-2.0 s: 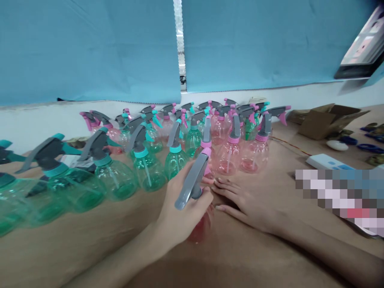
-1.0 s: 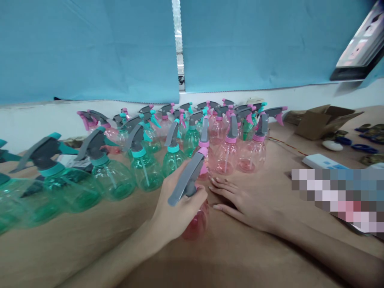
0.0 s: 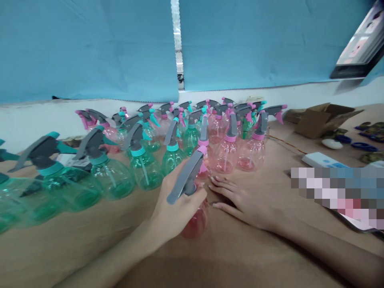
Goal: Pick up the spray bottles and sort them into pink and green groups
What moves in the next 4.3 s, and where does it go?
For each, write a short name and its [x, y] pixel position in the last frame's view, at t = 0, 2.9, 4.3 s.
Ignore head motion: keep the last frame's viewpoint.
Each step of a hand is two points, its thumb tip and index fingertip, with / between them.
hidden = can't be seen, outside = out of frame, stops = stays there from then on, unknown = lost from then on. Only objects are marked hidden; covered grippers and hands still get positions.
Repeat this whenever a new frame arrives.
pink spray bottle with grey trigger head: [192, 200] [248, 186] hidden
left hand: [194, 188]/[199, 183] [318, 182]/[285, 151] [244, 186]/[239, 176]

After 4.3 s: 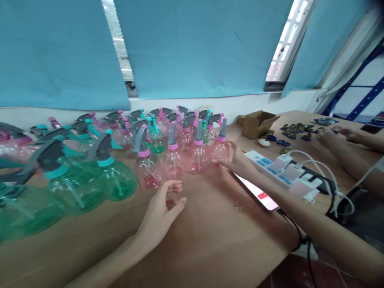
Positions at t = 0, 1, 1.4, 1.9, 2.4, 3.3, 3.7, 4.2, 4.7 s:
green spray bottle with grey trigger head: hidden hidden outside hidden outside [67, 273] [68, 264] [76, 258] [78, 255]

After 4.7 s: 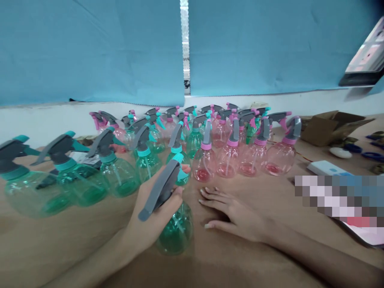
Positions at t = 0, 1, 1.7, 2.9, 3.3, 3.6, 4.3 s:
left hand: [181, 189]/[187, 169] [180, 190]/[187, 170] [179, 191]/[184, 172] [181, 189]/[186, 168] [182, 190]/[186, 168] [182, 192]/[186, 180] [179, 189]/[184, 174]

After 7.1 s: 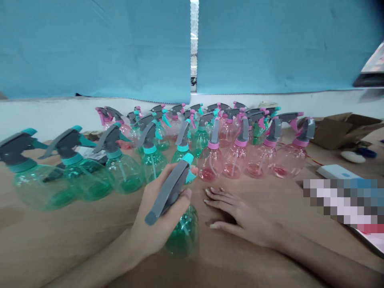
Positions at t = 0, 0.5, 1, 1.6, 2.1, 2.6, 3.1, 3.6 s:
left hand: [187, 189]/[186, 184] [191, 189]/[194, 172] [191, 189]/[193, 176] [191, 190]/[193, 176] [188, 191]/[190, 184] unknown

